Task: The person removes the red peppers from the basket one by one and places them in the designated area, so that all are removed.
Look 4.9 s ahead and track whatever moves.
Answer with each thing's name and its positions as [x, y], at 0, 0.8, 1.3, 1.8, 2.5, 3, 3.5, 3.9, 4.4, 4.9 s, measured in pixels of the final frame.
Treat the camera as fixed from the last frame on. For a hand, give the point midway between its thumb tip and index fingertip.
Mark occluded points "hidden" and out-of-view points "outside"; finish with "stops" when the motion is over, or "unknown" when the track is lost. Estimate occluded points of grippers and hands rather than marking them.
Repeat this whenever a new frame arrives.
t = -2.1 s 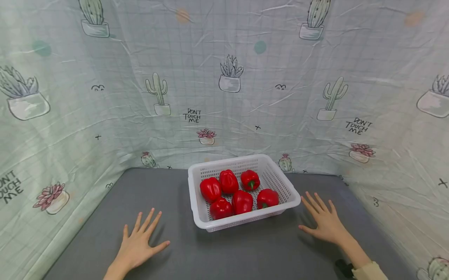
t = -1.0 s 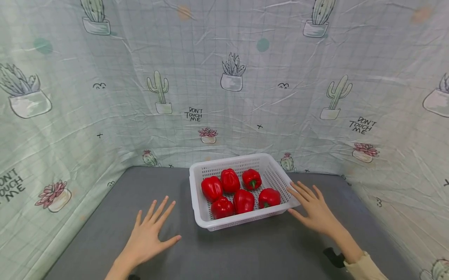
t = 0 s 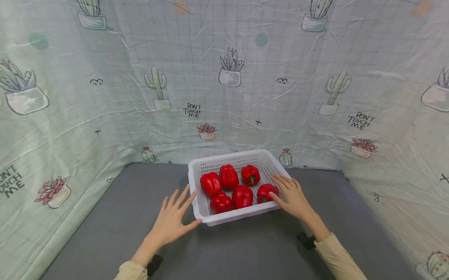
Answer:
red bell pepper: [267, 194] [267, 194] [267, 194] [264, 192] [264, 191] [263, 191] [264, 189] [264, 186] [266, 184] [270, 182]
left hand: [197, 207] [209, 202] stops
right hand: [270, 187] [263, 185] [262, 189] [257, 191] [259, 193] [260, 190] [260, 190] [261, 187] [262, 185] [267, 185]

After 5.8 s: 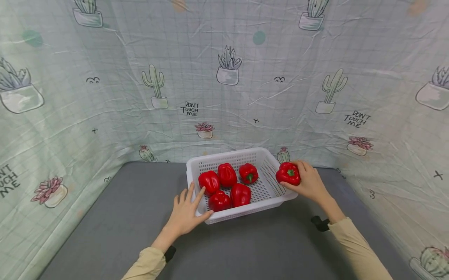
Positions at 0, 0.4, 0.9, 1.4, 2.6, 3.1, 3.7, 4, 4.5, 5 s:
red bell pepper: [288, 174] [299, 170] [306, 169] [302, 168] [302, 172] stops
right hand: [286, 174] [297, 170] [306, 167] [300, 168] [301, 171] [301, 173] [301, 173] [301, 173] [292, 169] [279, 158]

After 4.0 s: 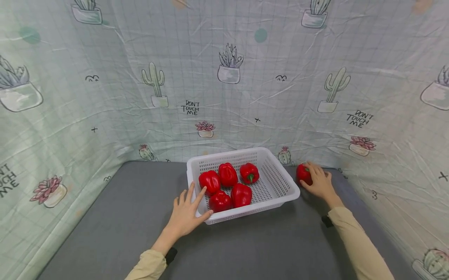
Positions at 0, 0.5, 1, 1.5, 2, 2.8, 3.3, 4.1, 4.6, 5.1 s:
red bell pepper: [250, 173] [250, 173] [250, 173] [250, 173] [250, 173] [250, 173] [249, 173] [247, 173] [248, 169] [248, 164]
right hand: [302, 173] [293, 169] [281, 158] [259, 144] [245, 146] [241, 165] [241, 170] [240, 174] [242, 169] [243, 166]

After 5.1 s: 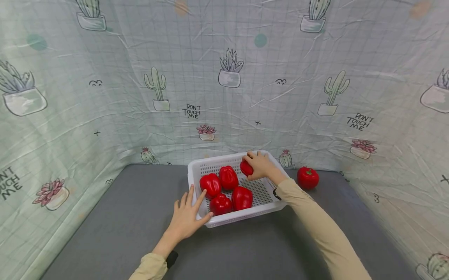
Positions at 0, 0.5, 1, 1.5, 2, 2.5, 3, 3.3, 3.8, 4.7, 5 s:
red bell pepper: [248, 167] [249, 164] [262, 168] [277, 176] [289, 179] [303, 180] [315, 180] [319, 179] [325, 176] [329, 175] [329, 177]
right hand: [244, 169] [245, 165] [259, 171] [272, 177] [285, 177] [301, 177] [314, 178] [318, 177] [326, 172] stops

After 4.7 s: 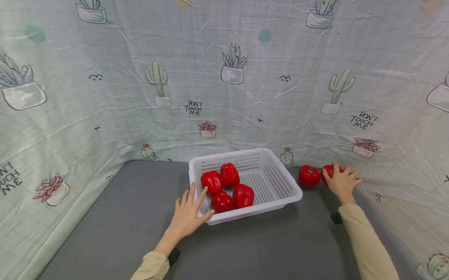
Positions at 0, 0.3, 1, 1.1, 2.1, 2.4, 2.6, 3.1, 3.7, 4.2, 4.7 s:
red bell pepper: [331, 174] [331, 176] [330, 184] [330, 184] [328, 179] stops
right hand: [330, 168] [327, 171] [328, 185] [329, 186] [323, 179] [324, 179] [325, 177] [324, 173] [313, 169] [291, 164] [266, 156]

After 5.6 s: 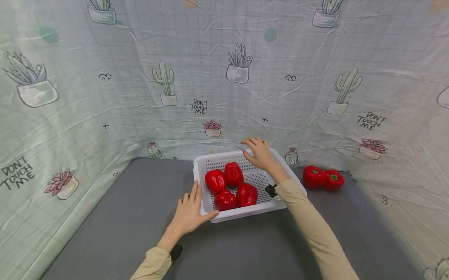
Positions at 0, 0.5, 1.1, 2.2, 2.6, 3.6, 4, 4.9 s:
red bell pepper: [234, 174] [234, 174] [233, 175] [242, 175] [244, 172] [250, 165] [258, 168] [280, 181]
right hand: [240, 147] [232, 157] [226, 169] [238, 174] [241, 170] [248, 166] [255, 169] [276, 184]

